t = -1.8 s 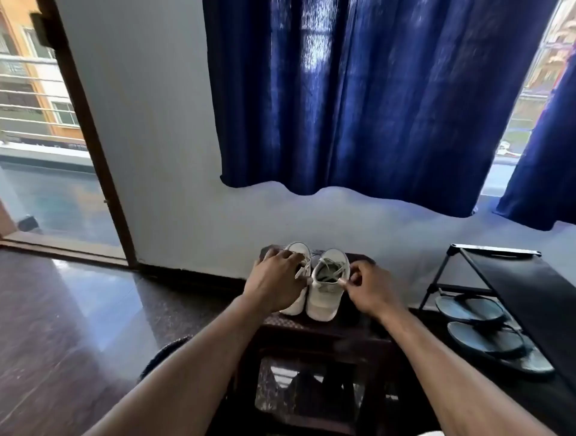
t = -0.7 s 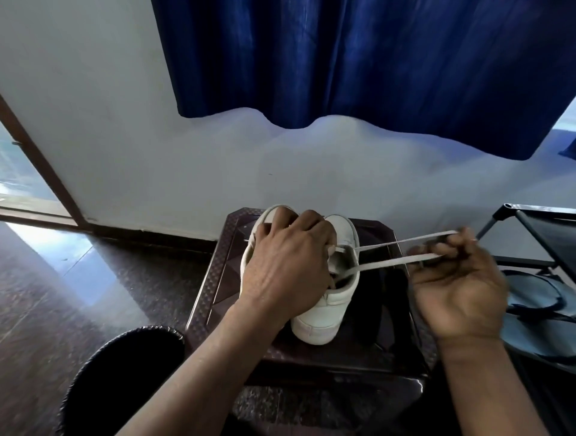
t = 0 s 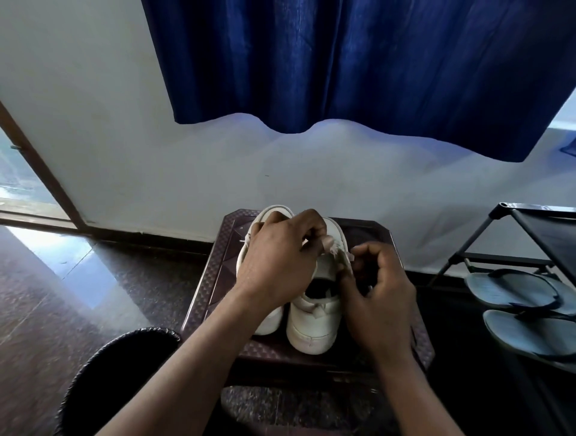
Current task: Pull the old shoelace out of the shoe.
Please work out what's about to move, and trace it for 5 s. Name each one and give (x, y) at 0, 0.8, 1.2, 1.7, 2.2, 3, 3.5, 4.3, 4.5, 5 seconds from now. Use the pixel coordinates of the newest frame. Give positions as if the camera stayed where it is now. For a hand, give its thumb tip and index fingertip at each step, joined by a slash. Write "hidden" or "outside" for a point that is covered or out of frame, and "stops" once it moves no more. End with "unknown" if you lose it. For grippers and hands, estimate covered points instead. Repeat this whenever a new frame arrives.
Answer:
white shoelace: (335, 250) (319, 250) (307, 242) (335, 251) (330, 250) (322, 250) (319, 251) (317, 247) (333, 248) (319, 253)
left hand: (328, 236)/(320, 238) (317, 241)/(310, 241) (289, 193)/(295, 207) (322, 245)/(328, 247) (319, 249)/(323, 249) (307, 237)/(303, 218) (305, 250)/(292, 257) (323, 253)/(302, 259) (307, 253)/(294, 267) (303, 256)/(293, 270)
right hand: (340, 260)/(353, 252) (344, 267)/(356, 268) (342, 266)/(356, 269) (341, 264)/(356, 271) (340, 264)/(352, 268) (338, 260)/(339, 243) (323, 261)/(320, 256) (330, 256)/(332, 256) (351, 244)/(353, 247) (319, 256)/(322, 257)

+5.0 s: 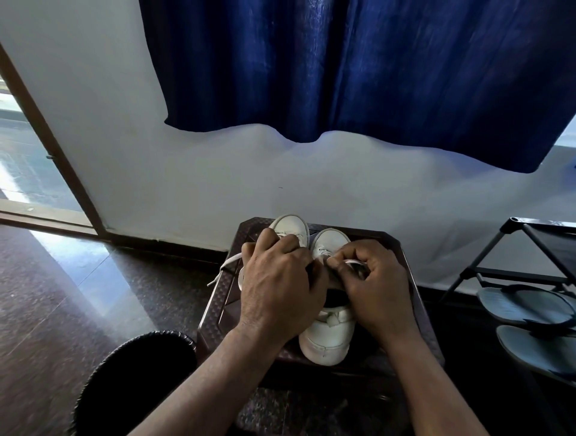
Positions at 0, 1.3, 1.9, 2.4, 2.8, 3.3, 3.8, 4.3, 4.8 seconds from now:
white shoelace: (331, 258) (330, 258) (255, 265) (343, 262) (341, 256) (334, 250) (321, 253) (341, 258) (346, 267)
left hand: (316, 259)/(306, 273) (315, 260)/(305, 275) (340, 264)/(340, 254) (335, 252)/(339, 242) (332, 237)/(330, 243) (312, 222)/(318, 225) (303, 195)/(307, 217) (331, 234)/(332, 243) (337, 262)/(336, 266)
right hand: (331, 260)/(334, 261) (342, 257)/(341, 263) (359, 252)/(365, 250) (357, 266)/(362, 264) (361, 272)/(365, 270) (360, 271)/(366, 272) (354, 270)/(364, 270) stops

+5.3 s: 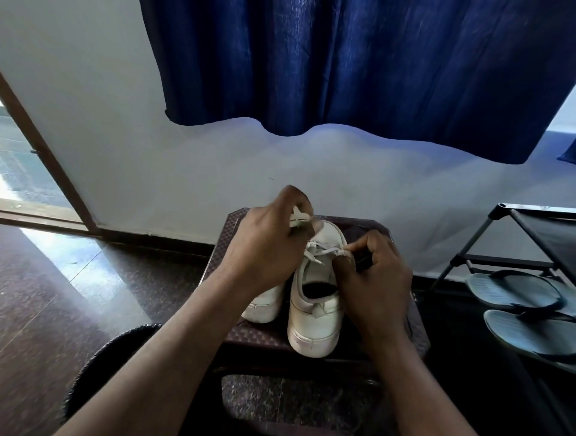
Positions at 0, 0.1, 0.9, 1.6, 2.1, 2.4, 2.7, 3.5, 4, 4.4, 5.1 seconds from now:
white shoelace: (315, 246) (319, 251) (315, 247) (325, 240) (319, 247) (343, 236) (324, 248) (322, 248) (346, 248) (347, 254) (335, 249)
left hand: (317, 220)/(306, 219) (316, 235)/(309, 226) (303, 246)/(290, 263) (302, 246)/(291, 260) (303, 247)/(291, 259) (302, 246)/(291, 260) (302, 245)/(289, 259) (301, 246)/(291, 258) (317, 248)/(323, 235) (327, 254)/(327, 250) (322, 246)/(324, 244)
right hand: (340, 258)/(349, 257) (341, 257)/(348, 257) (321, 254)/(321, 253) (341, 230)/(339, 232) (318, 251)/(318, 249) (392, 212)/(383, 217) (333, 236)/(331, 238) (324, 248)/(324, 251) (362, 244)/(361, 243) (342, 254)/(347, 245) (345, 260)/(346, 246)

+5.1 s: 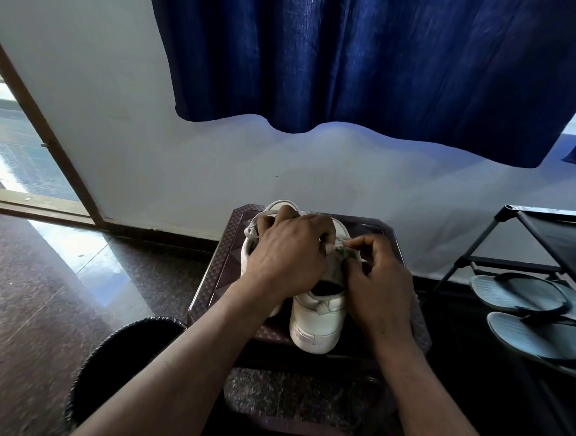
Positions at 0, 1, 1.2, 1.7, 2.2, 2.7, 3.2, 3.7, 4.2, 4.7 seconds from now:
white shoelace: (338, 246) (327, 240) (323, 243) (320, 243) (328, 242) (333, 249) (334, 254) (321, 248) (331, 250) (323, 251)
left hand: (326, 242)/(328, 241) (318, 204)/(316, 218) (323, 230)/(315, 227) (312, 200)/(290, 203) (314, 216)/(321, 222) (315, 239)/(321, 240) (327, 244)/(327, 240) (300, 222)/(310, 217) (301, 238)/(293, 245) (316, 252)/(301, 251)
right hand: (348, 257)/(350, 244) (346, 257)/(354, 260) (347, 257)/(354, 260) (347, 259)/(353, 258) (346, 258)/(355, 258) (345, 258)/(354, 260) (345, 257)/(353, 260) (344, 256)/(353, 259) (356, 258)/(361, 253) (336, 259)/(324, 243)

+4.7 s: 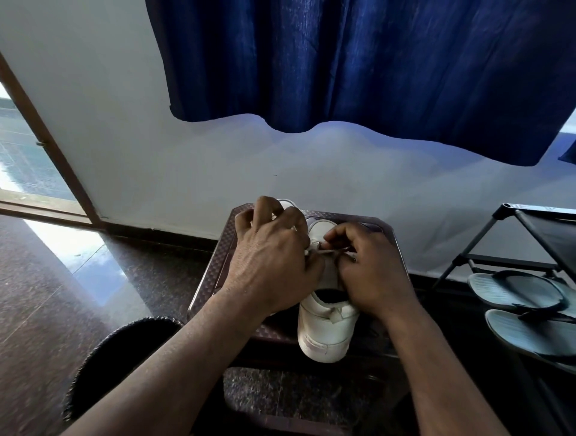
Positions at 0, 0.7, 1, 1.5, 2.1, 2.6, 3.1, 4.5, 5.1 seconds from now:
white shoelace: (324, 250) (329, 247) (325, 247) (329, 247) (341, 248) (327, 245) (323, 249) (351, 253) (352, 254)
left hand: (317, 251)/(301, 250) (315, 257)/(304, 251) (315, 257)/(303, 252) (315, 256)/(305, 251) (314, 255)/(305, 253) (314, 257)/(305, 252) (315, 256)/(304, 251) (327, 248)/(327, 248) (323, 241)/(328, 237)
right hand: (337, 258)/(324, 242) (349, 229)/(349, 224) (332, 244)/(339, 253) (346, 230)/(340, 236) (379, 218)/(380, 229) (345, 232)/(339, 238) (328, 252)/(329, 254) (349, 258)/(355, 245) (354, 257)/(361, 264)

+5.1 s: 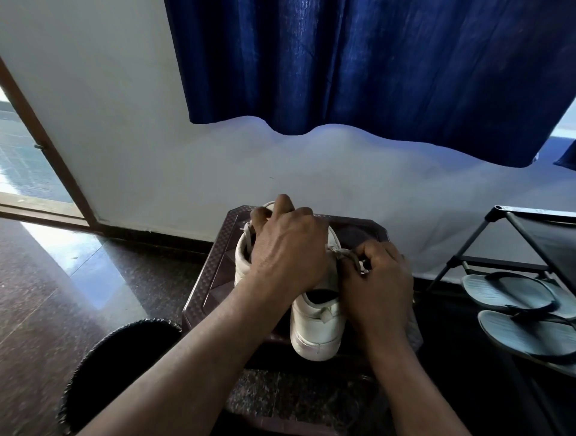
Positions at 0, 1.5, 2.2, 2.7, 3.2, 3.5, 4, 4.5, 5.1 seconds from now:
white shoelace: (344, 254) (332, 247) (337, 253) (334, 251) (328, 246) (336, 251) (338, 252) (327, 246) (324, 252)
left hand: (315, 243)/(321, 238) (322, 216)/(303, 199) (317, 246)/(326, 239) (307, 217)/(316, 217) (306, 211)/(313, 215) (316, 239)/(316, 241) (327, 230)/(322, 228) (304, 213)/(312, 216) (305, 239)/(297, 248)
right hand: (347, 258)/(353, 265) (345, 258)/(349, 264) (346, 256)/(351, 262) (348, 257)/(352, 264) (348, 258)/(352, 262) (346, 256)/(351, 262) (347, 256)/(352, 262) (347, 256)/(351, 263) (339, 247)/(346, 232)

